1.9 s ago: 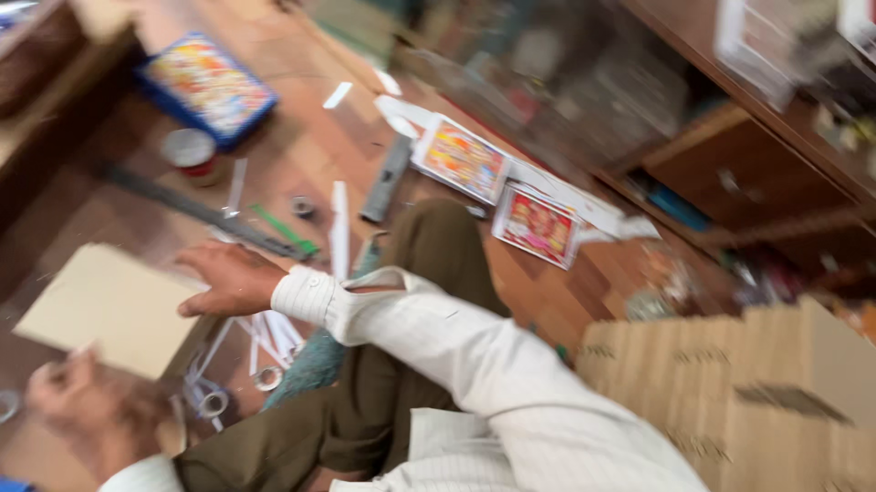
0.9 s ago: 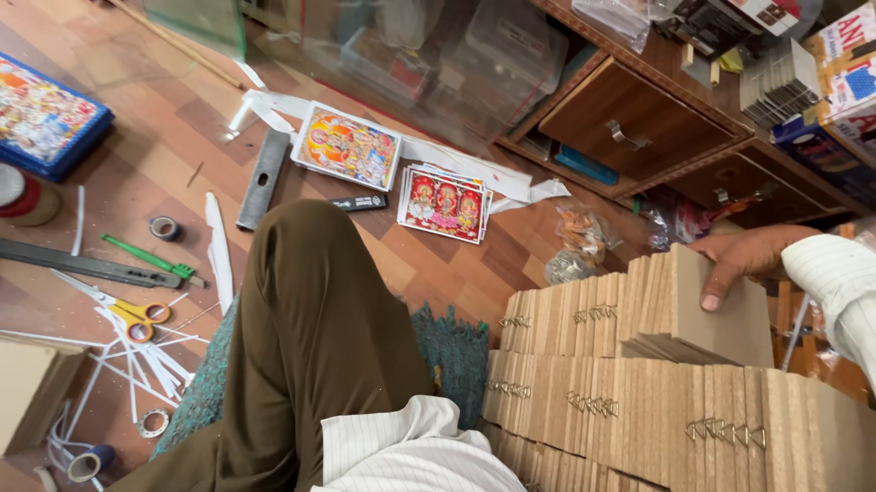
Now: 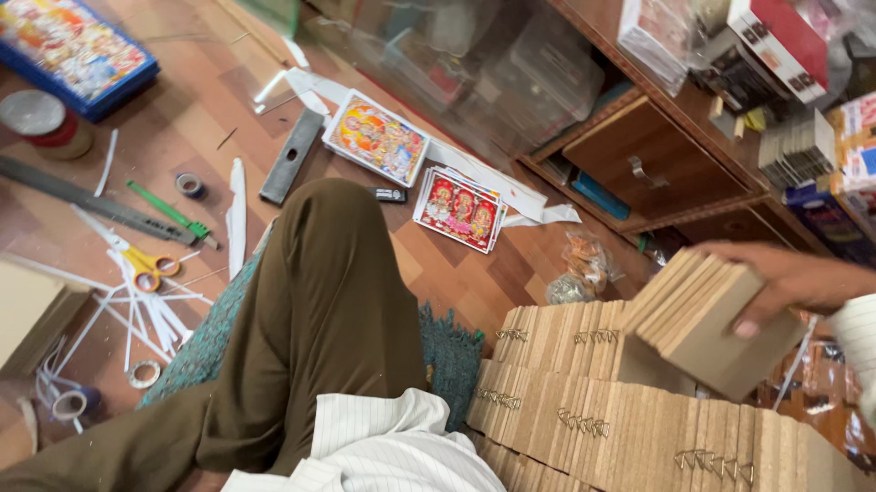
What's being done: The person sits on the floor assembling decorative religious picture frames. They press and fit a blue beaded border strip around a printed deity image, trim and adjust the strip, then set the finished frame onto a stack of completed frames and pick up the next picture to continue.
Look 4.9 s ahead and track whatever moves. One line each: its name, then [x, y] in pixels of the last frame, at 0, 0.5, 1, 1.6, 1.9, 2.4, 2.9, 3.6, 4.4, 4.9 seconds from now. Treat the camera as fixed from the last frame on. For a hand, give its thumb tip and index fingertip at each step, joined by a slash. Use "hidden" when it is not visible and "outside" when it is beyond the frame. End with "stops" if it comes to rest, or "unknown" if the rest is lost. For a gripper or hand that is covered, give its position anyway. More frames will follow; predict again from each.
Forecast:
bunch of brown backing boards: [712, 323] [336, 98] outside [14, 365] outside outside outside outside stops
left hand: [117, 395]/[112, 395] [5, 335]/[7, 324] [113, 323]/[89, 308] outside outside outside/[15, 269] outside [58, 348]/outside [246, 316]/[189, 293] [446, 233]/[445, 196]
right hand: [722, 329]/[672, 261] [379, 16]/outside [61, 198]/[50, 179] [135, 295]/[128, 286] [50, 274]/[62, 270] [20, 247]/[38, 252] outside [151, 249]/[161, 205] [219, 351]/[183, 314] [242, 389]/[198, 363]

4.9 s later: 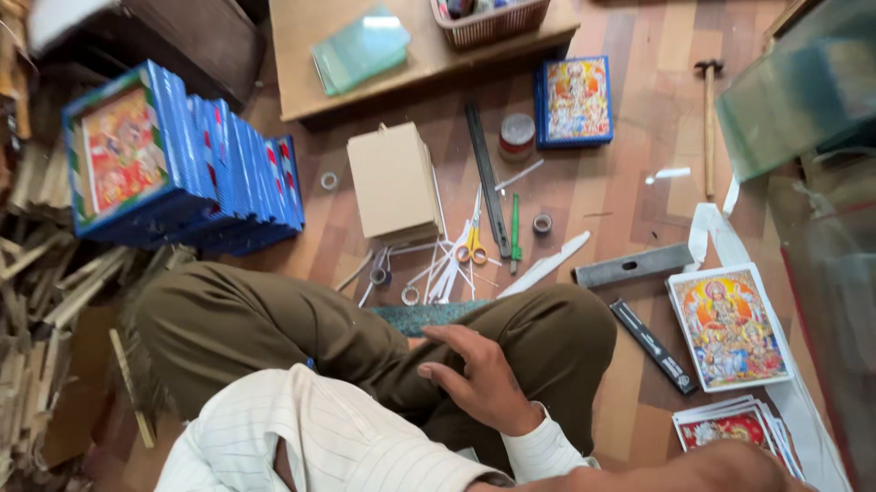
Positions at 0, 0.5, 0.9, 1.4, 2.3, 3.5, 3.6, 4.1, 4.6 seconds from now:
orange deity picture print: [730, 328] [730, 328] [731, 321] [800, 336] [741, 335] [358, 162] [329, 136] [308, 176] [389, 199]
left hand: outside [579, 434]/[606, 407] [366, 259]/[367, 239] [367, 258]/[367, 239] [369, 257]/[368, 243] [348, 169]/[350, 167] [322, 167]/[323, 164] [306, 188]/[306, 190] [383, 211]/[384, 209]
right hand: [429, 371]/[431, 330] [480, 315]/[487, 297] [678, 350]/[732, 344] [812, 380]/[823, 384] [695, 363]/[719, 356] [412, 219]/[426, 224] [406, 215]/[420, 217] [382, 254]/[387, 250] [502, 241]/[509, 243]

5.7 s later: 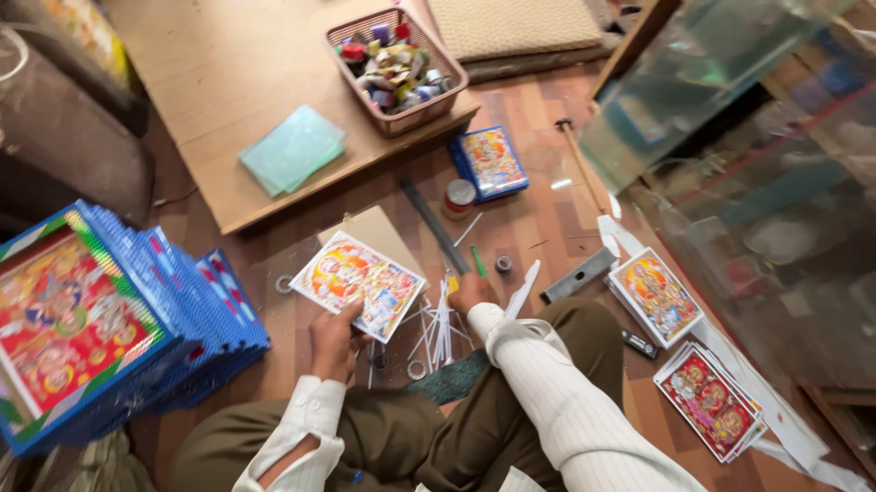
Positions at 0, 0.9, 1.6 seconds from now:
orange deity picture print: [357, 284] [331, 273] [332, 268]
left hand: [359, 302]/[360, 299] [328, 301]/[325, 303] [330, 297]/[323, 293]
right hand: [453, 299]/[461, 292] [438, 292]/[442, 287] [435, 282]/[439, 273]

